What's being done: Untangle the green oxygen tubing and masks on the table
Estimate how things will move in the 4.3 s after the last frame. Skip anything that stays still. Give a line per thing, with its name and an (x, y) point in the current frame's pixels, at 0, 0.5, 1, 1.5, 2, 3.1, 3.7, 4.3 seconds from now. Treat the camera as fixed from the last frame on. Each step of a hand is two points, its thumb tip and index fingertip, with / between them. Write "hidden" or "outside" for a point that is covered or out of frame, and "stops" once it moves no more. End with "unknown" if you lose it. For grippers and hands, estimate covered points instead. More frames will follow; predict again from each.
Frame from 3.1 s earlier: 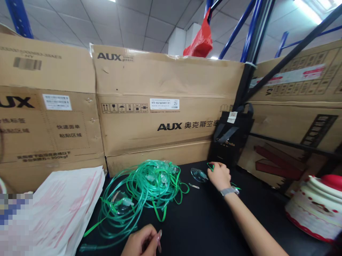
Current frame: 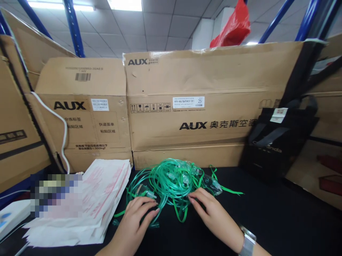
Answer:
clear green oxygen mask with strap: (145, 193) (144, 193) (141, 192) (167, 232) (173, 232) (174, 242) (168, 226) (173, 239)
left hand: (154, 211)/(158, 205) (144, 200)/(149, 186) (143, 198)/(147, 185) (170, 248)/(167, 208) (171, 238)/(167, 238) (172, 234)/(165, 249) (169, 238)/(171, 241) (176, 247)/(170, 250)
right hand: (192, 199)/(187, 200) (189, 199)/(193, 210) (186, 206)/(185, 216) (176, 237)/(175, 235) (177, 215)/(175, 222) (185, 227)/(188, 237) (186, 199)/(184, 214) (172, 226)/(181, 232)

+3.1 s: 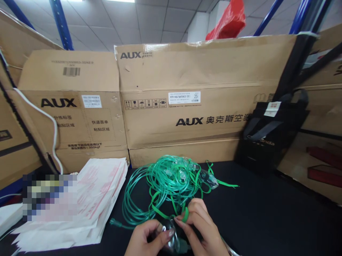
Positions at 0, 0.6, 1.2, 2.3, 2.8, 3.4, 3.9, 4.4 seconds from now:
clear green oxygen mask with strap: (172, 238) (166, 222) (171, 234) (174, 230) (173, 228) (171, 225) (171, 225) (171, 236)
left hand: (170, 230)/(163, 244) (167, 233)/(169, 236) (174, 241)/(169, 244) (174, 242)/(170, 243) (174, 239)/(172, 245) (170, 235)/(171, 240) (170, 230)/(171, 234) (166, 219)/(173, 236)
right hand: (183, 221)/(186, 232) (183, 195)/(181, 209) (170, 221)/(179, 226) (177, 206)/(177, 222) (176, 202)/(182, 213) (185, 192)/(190, 202) (185, 200)/(187, 208) (178, 222)/(172, 208)

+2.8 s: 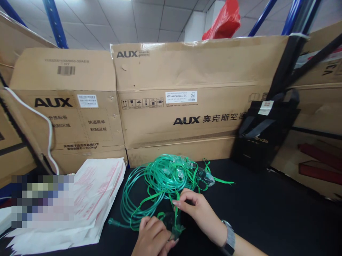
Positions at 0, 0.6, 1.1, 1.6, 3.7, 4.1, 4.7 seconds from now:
clear green oxygen mask with strap: (171, 225) (169, 222) (169, 222) (169, 233) (170, 225) (171, 219) (165, 218)
left hand: (172, 235)/(170, 242) (168, 232)/(169, 237) (168, 227)/(169, 231) (164, 216)/(171, 233) unknown
right hand: (174, 200)/(180, 210) (182, 189)/(187, 200) (183, 197)/(185, 205) (176, 219)/(169, 206) (173, 230)/(178, 230) (170, 229)/(179, 223) (170, 214)/(180, 229)

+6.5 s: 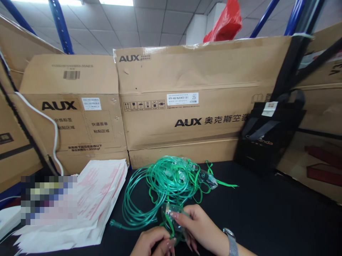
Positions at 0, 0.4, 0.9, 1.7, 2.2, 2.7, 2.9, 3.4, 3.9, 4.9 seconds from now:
clear green oxygen mask with strap: (174, 219) (186, 198) (170, 219) (188, 195) (172, 222) (172, 219) (172, 220) (171, 225) (170, 227) (172, 228)
left hand: (174, 237)/outside (171, 227)/(169, 245) (173, 237)/(174, 252) (166, 225)/(169, 232) (162, 221)/(165, 230) (164, 225)/(170, 221) (168, 230)/(170, 229) (163, 232)/(169, 221) (162, 230)/(167, 223) (167, 240)/(177, 229)
right hand: (171, 210)/(184, 229) (185, 186)/(194, 208) (170, 216)/(178, 232) (187, 185)/(196, 204) (171, 230)/(182, 234) (174, 229)/(169, 211) (173, 230)/(171, 214) (177, 230)/(172, 217) (173, 225)/(171, 220) (171, 219)/(176, 231)

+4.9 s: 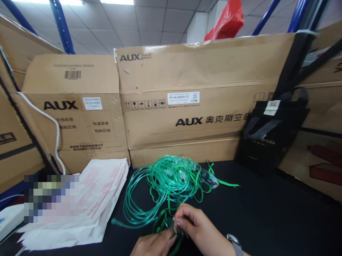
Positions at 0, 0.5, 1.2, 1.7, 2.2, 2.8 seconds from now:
left hand: (168, 239)/(177, 229) (165, 227)/(171, 224) (165, 227)/(162, 238) (167, 230)/(161, 242) (173, 240)/(179, 236) (173, 242)/(177, 221)
right hand: (172, 219)/(177, 230) (176, 209)/(175, 215) (173, 215)/(170, 219) (174, 216)/(169, 223) (174, 214)/(173, 224) (170, 230)/(173, 232)

